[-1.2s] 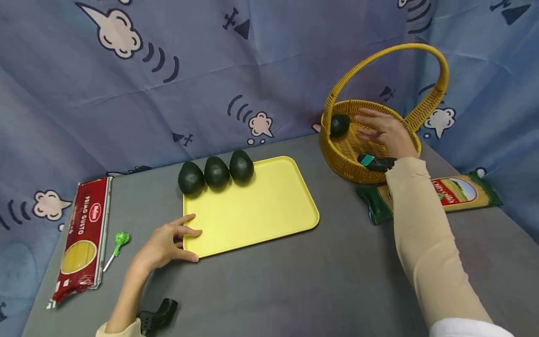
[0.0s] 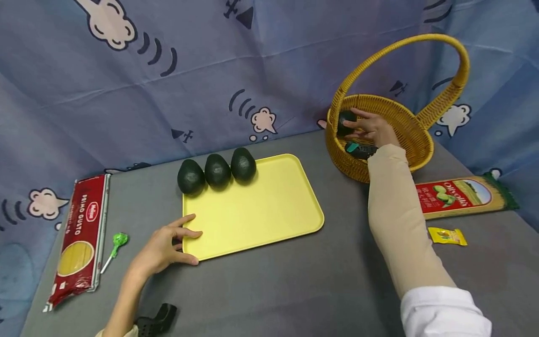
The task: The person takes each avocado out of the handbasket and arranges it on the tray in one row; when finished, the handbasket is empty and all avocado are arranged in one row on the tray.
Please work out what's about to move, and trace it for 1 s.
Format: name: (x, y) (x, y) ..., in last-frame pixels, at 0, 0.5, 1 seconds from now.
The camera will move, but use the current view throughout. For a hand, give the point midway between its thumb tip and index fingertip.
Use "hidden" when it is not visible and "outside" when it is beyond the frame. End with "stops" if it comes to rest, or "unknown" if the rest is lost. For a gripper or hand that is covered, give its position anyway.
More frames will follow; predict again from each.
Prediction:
dark green avocado: (346, 123) (351, 125) (359, 130)
right hand: (356, 117) (362, 118) (370, 123)

